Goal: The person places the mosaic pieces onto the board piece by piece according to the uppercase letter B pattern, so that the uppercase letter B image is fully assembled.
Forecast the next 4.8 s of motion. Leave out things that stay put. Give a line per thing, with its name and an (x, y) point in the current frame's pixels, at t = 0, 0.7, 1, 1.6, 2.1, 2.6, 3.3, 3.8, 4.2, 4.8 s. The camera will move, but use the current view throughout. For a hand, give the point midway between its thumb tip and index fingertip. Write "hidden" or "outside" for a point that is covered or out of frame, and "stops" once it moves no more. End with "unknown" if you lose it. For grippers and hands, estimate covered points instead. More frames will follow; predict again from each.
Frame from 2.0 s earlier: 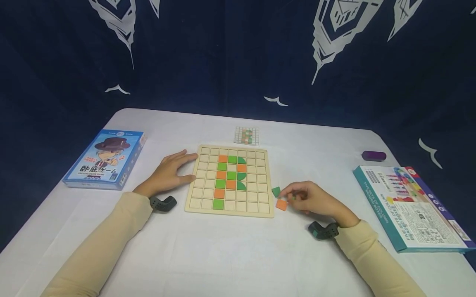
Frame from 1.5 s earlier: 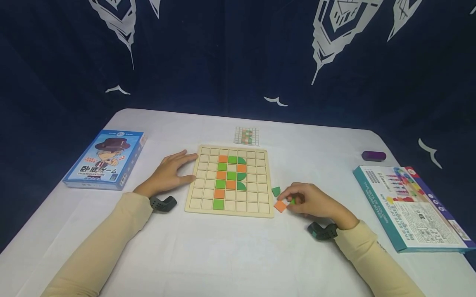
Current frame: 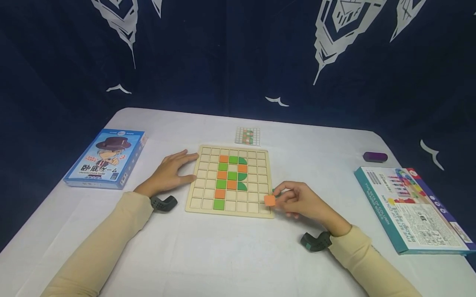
orange square tile: (270, 200) (249, 196) (240, 199) (232, 205) stops
right hand: (282, 202) (260, 199) (250, 201) (242, 206) (240, 207) (240, 207) (259, 187) (279, 183) (281, 189) (282, 192)

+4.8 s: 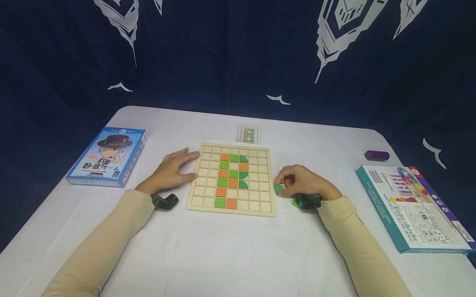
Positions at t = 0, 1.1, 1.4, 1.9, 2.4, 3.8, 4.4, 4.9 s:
dark green quarter-circle tile: (279, 189) (263, 185) (255, 191) (243, 201) stops
right hand: (283, 190) (270, 184) (262, 189) (253, 199) (250, 202) (259, 200) (298, 196) (306, 200)

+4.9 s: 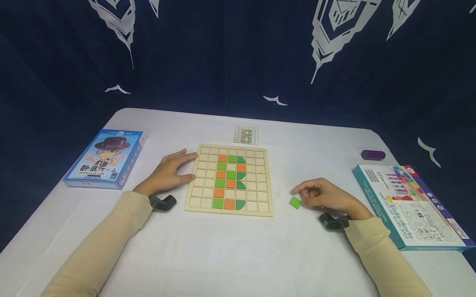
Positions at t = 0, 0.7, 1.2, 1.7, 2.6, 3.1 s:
light green square tile: (295, 203) (292, 200) (282, 193) (269, 189) (245, 193) (241, 193)
right hand: (303, 199) (301, 201) (292, 196) (277, 192) (255, 194) (250, 195)

